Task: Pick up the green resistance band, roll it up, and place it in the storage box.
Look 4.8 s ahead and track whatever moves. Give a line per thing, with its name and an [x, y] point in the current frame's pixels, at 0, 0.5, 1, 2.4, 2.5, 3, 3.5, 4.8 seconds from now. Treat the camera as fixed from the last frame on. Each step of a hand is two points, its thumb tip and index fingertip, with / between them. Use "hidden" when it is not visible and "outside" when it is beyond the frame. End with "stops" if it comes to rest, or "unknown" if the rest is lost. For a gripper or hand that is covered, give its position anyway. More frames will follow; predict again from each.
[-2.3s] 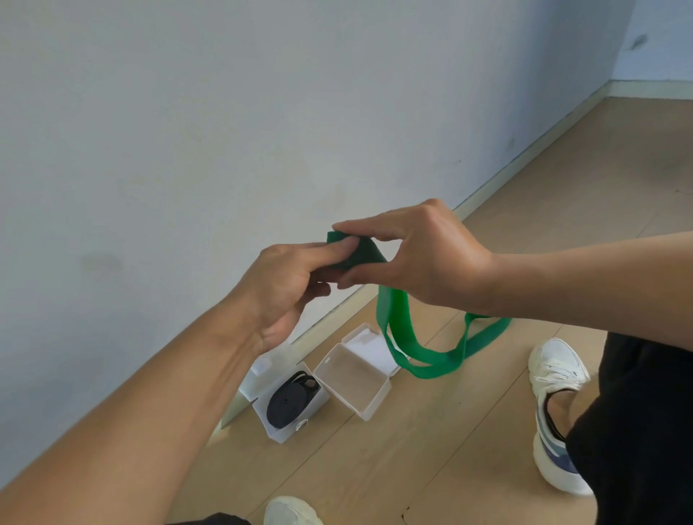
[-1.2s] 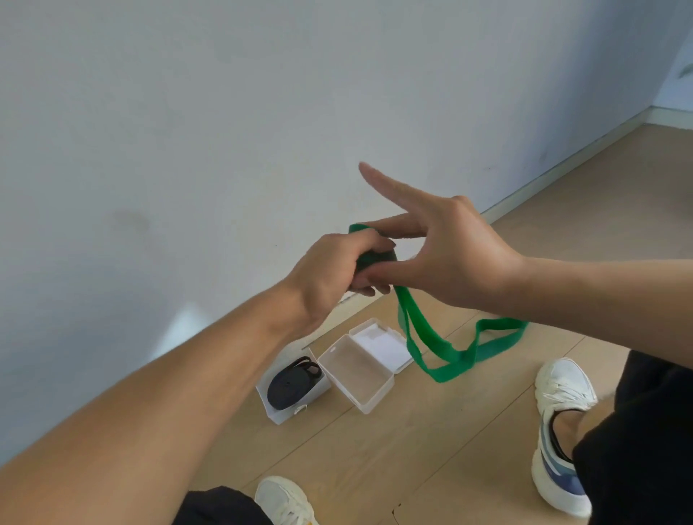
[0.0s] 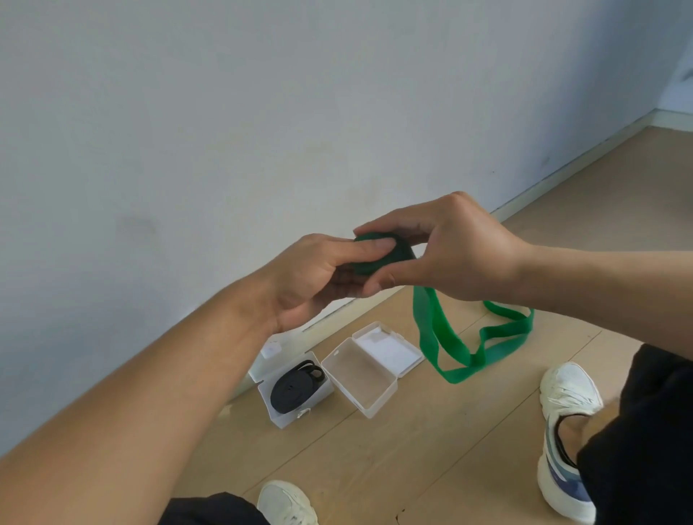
green resistance band: [384, 257] [386, 264] [390, 250] [392, 257] [389, 260] [377, 262] [389, 264] [397, 266]
left hand: [390, 252]/[401, 268] [411, 267]/[403, 286] [393, 231]/[413, 258] [421, 267]/[416, 284] [409, 271]/[395, 284] [401, 253]/[414, 259] [414, 272]/[406, 293] [421, 253]/[421, 275]
right hand: [364, 288]/[352, 236] [383, 283]/[365, 264] [368, 293]/[355, 240] [390, 275]/[375, 263] [395, 276]/[378, 262] [355, 305]/[337, 235] [389, 295]/[375, 263] [375, 284]/[357, 249]

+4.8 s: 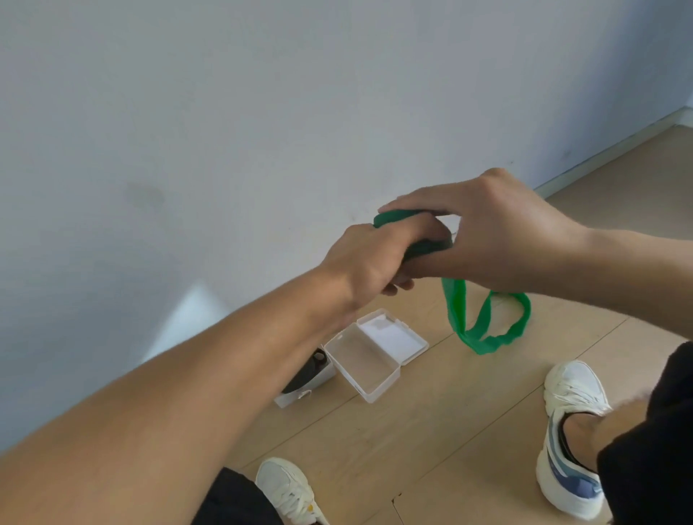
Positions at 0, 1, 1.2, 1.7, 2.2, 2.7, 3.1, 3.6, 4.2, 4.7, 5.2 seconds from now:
green resistance band: [420, 246] [416, 231] [405, 217] [410, 228] [418, 210] [434, 227] [428, 225] [423, 193] [431, 219] [420, 202] [421, 198]
left hand: [446, 233]/[444, 257] [436, 214]/[444, 238] [412, 193]/[442, 216] [457, 249]/[438, 258] [421, 198]/[449, 227] [456, 212]/[470, 239] [442, 216]/[446, 245] [431, 184]/[457, 226] [474, 242]/[468, 247] [417, 182]/[444, 207] [421, 181]/[448, 193]
right hand: [396, 263]/[379, 225] [387, 270]/[371, 205] [401, 261]/[387, 211] [391, 277]/[409, 244] [398, 241]/[397, 203] [398, 256]/[390, 215] [402, 248]/[406, 224] [407, 226]/[391, 178] [411, 257]/[403, 218] [433, 242]/[415, 206] [399, 228]/[426, 207]

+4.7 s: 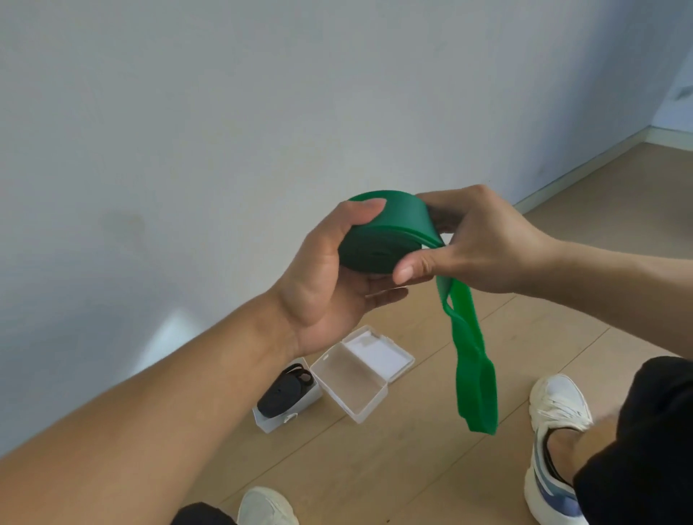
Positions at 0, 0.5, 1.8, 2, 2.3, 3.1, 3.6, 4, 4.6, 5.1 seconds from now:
green resistance band: [387, 232] [387, 227] [395, 234] [395, 219] [400, 237] [387, 239] [387, 226] [387, 247] [376, 218] [376, 227]
left hand: [381, 213]/[414, 233] [385, 212]/[415, 221] [413, 222]/[417, 236] [383, 198]/[420, 223] [389, 224]/[403, 241] [423, 229]/[402, 237] [376, 190]/[409, 223] [440, 244]/[409, 247] [360, 190]/[396, 211] [354, 198]/[408, 230]
right hand: [395, 272]/[383, 235] [364, 259]/[394, 235] [375, 259]/[374, 227] [382, 256]/[393, 235] [379, 267]/[419, 262] [373, 273]/[390, 257] [388, 253]/[392, 236] [390, 266]/[418, 263] [399, 260]/[386, 210] [380, 262]/[383, 236]

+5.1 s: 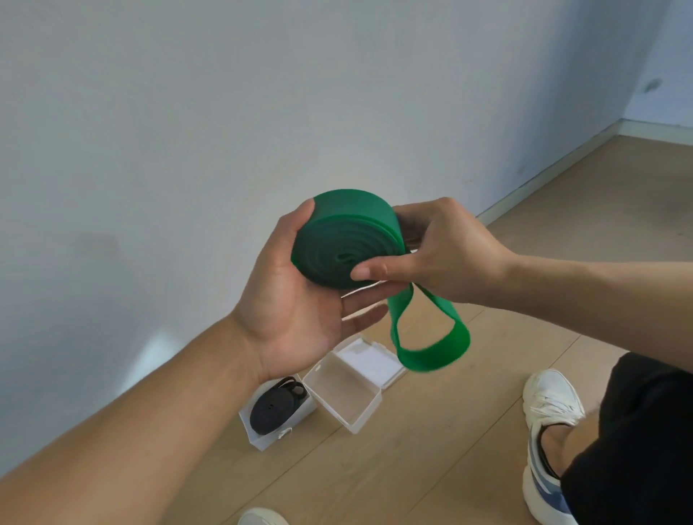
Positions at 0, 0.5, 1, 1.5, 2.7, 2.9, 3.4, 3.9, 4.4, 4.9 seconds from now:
green resistance band: [348, 239] [351, 295] [326, 248] [362, 361] [350, 314] [356, 309] [395, 393] [381, 361] [354, 337] [331, 346]
left hand: [322, 211]/[382, 239] [380, 281]/[364, 277] [320, 225]/[337, 236] [382, 355]/[373, 312] [350, 292]/[349, 292] [344, 287]/[345, 296] [409, 373]/[398, 353] [380, 328]/[379, 329] [351, 296]/[350, 310] [326, 299]/[329, 309]
right hand: [352, 275]/[356, 247] [353, 301]/[381, 240] [355, 242]/[347, 212] [371, 346]/[349, 320] [379, 304]/[390, 281] [386, 288]/[372, 266] [399, 359]/[377, 337] [397, 329]/[380, 310] [364, 407]/[336, 284] [345, 409]/[304, 291]

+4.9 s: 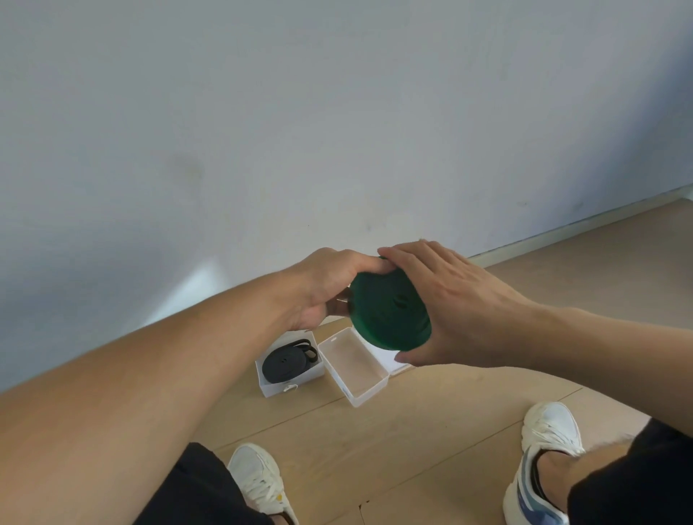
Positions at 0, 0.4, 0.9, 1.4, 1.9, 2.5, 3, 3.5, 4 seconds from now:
green resistance band: [389, 307] [388, 259] [392, 242] [395, 241] [394, 335] [372, 331] [378, 348] [362, 346] [351, 347]
clear storage box with white patterned lid: [358, 364] [358, 364] [358, 364] [358, 364] [358, 364] [358, 364] [361, 343] [351, 344] [347, 346]
left hand: [395, 265]/[390, 277] [396, 265]/[389, 279] [427, 274]/[401, 262] [420, 274]/[397, 251] [350, 312]/[337, 301] [326, 374]/[328, 360] [373, 379]/[360, 387] [358, 385]/[337, 360] [356, 389]/[324, 345]
right hand: [393, 364]/[378, 252] [379, 315]/[393, 196] [372, 294]/[396, 218] [382, 301]/[398, 195] [410, 377]/[379, 301] [393, 364]/[355, 323] [395, 384]/[367, 340] [373, 385]/[352, 337] [361, 387]/[342, 339]

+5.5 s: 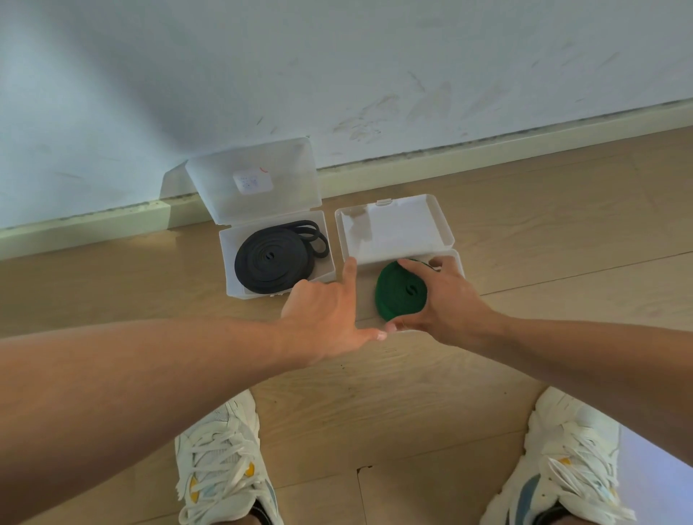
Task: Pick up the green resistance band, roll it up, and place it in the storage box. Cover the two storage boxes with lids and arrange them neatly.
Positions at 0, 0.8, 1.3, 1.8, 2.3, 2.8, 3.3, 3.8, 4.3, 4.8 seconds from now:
clear storage box with white patterned lid: [398, 263] [397, 263] [416, 251] [420, 276] [411, 252] [392, 204] [391, 203] stops
clear storage box with black band: [266, 221] [266, 221] [266, 221] [266, 221] [266, 221] [266, 221] [266, 221] [266, 221] [266, 221] [278, 249]
left hand: [386, 331]/[348, 250] [385, 328]/[345, 250] [378, 319]/[342, 229] [389, 288]/[347, 268] [374, 271]/[361, 287] [356, 238]/[344, 246] [362, 233]/[347, 238] [381, 242]/[352, 238] [203, 246]/[211, 271] [203, 206]/[198, 216]
right hand: [385, 328]/[404, 258] [408, 236]/[415, 230] [479, 225]/[461, 204] [455, 280]/[476, 280] [444, 253]/[461, 245] [423, 207]/[442, 197] [394, 248]/[385, 195] [402, 230]/[381, 202] [328, 200]/[337, 166] [293, 281]/[309, 251]

